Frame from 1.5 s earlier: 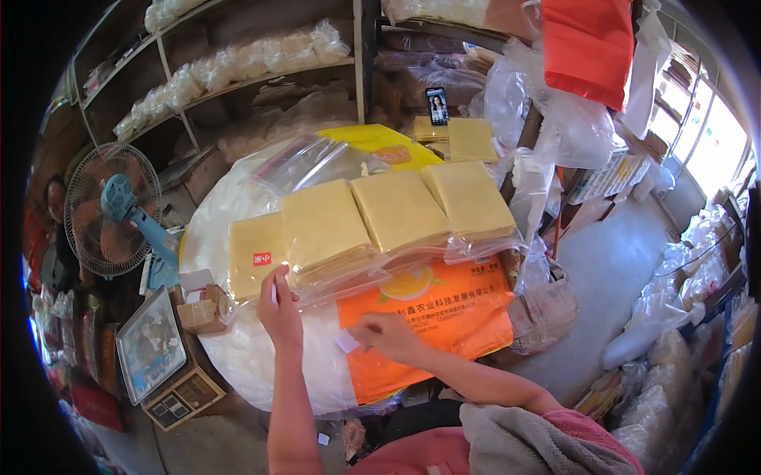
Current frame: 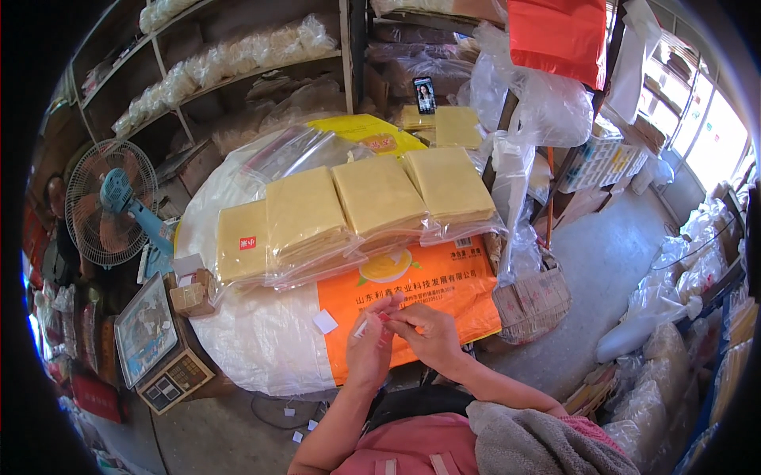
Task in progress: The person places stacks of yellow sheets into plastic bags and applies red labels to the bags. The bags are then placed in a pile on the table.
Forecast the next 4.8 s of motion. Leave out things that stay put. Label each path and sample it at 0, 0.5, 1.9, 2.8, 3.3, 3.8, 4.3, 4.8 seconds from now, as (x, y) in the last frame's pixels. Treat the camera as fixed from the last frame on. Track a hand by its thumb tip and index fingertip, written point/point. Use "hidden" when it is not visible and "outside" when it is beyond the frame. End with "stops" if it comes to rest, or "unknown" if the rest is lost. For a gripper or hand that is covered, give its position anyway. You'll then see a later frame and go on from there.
small bunch of red labels: (366, 327) (363, 328) (366, 338) (304, 395) (299, 355) (358, 347) (363, 348) (352, 350)
red label: hidden (397, 309) (386, 321) (450, 169) (445, 184) stops
left hand: (370, 314)/(390, 300) (356, 308)/(376, 299) (390, 331)/(385, 326) (320, 397)/(317, 398) (312, 342)/(327, 342) (348, 330)/(376, 316) (346, 330)/(376, 315) (326, 327)/(360, 309)
right hand: (392, 326)/(394, 317) (398, 311)/(398, 305) (398, 324)/(396, 318) (458, 170)/(459, 174) (405, 261)/(406, 253) (366, 345)/(371, 339) (367, 345)/(372, 339) (365, 332)/(367, 327)

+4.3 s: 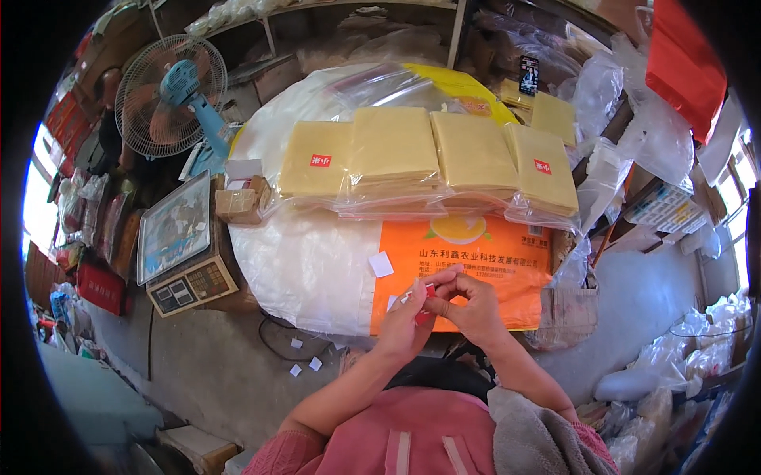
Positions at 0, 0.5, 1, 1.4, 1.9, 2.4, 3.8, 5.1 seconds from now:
small bunch of red labels: (426, 304) (415, 302) (398, 295) (395, 296) (406, 301) (317, 329) (378, 295) (344, 302)
red label: hidden (426, 287) (437, 283) (427, 286) (430, 293) (476, 151) (474, 143) (474, 143)
red label: hidden hidden hidden hidden hidden hidden (424, 289) (404, 254)
left hand: (416, 279)/(451, 273) (397, 269)/(436, 261) (422, 287)/(425, 290) (419, 290)/(419, 291) (426, 300)/(424, 298) (337, 330)/(332, 335) (388, 278)/(408, 281) (366, 293)/(368, 293)
right hand: (430, 301)/(436, 296) (434, 287)/(435, 282) (447, 276)/(444, 265) (439, 285)/(439, 275) (439, 300)/(440, 295) (488, 152)/(489, 156) (433, 279)/(428, 267) (417, 245)/(416, 254)

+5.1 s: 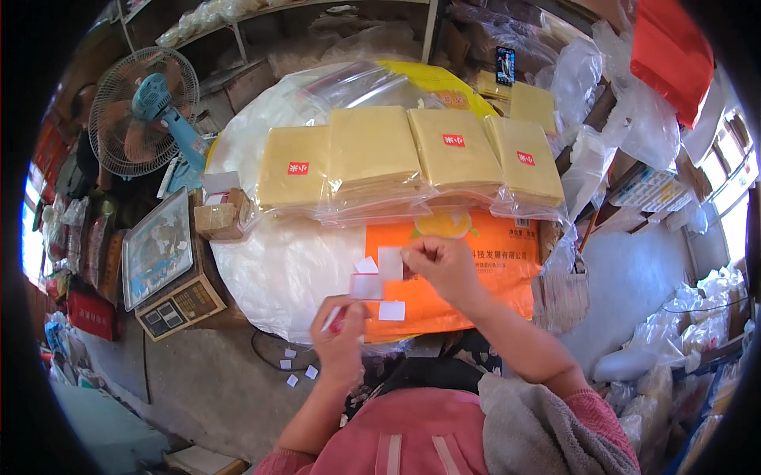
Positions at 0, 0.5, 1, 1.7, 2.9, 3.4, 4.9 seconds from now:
small cardboard box of labels: (221, 210) (221, 210) (222, 208) (312, 298) (398, 289) (408, 287) (390, 284)
red label: (390, 262) (368, 146) (376, 145) stops
left hand: (355, 306)/(356, 306) (281, 377)/(282, 379) (213, 224)/(215, 207) (291, 332)/(296, 324) (368, 293)/(368, 296) (409, 247)/(418, 239) (387, 317)/(400, 303)
right hand: (403, 252)/(402, 261) (371, 162)/(369, 156) (416, 292)/(417, 287) (438, 328)/(436, 324) (410, 304)/(416, 299) (411, 291)/(409, 279) (414, 287)/(420, 277)

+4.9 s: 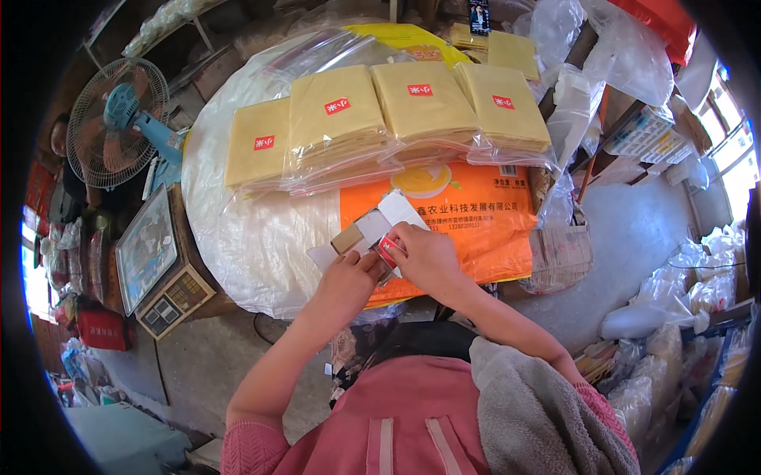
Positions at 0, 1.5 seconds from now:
left hand: (367, 281)/(380, 265) (359, 272)/(335, 236)
right hand: (392, 247)/(398, 237) (401, 238)/(405, 206)

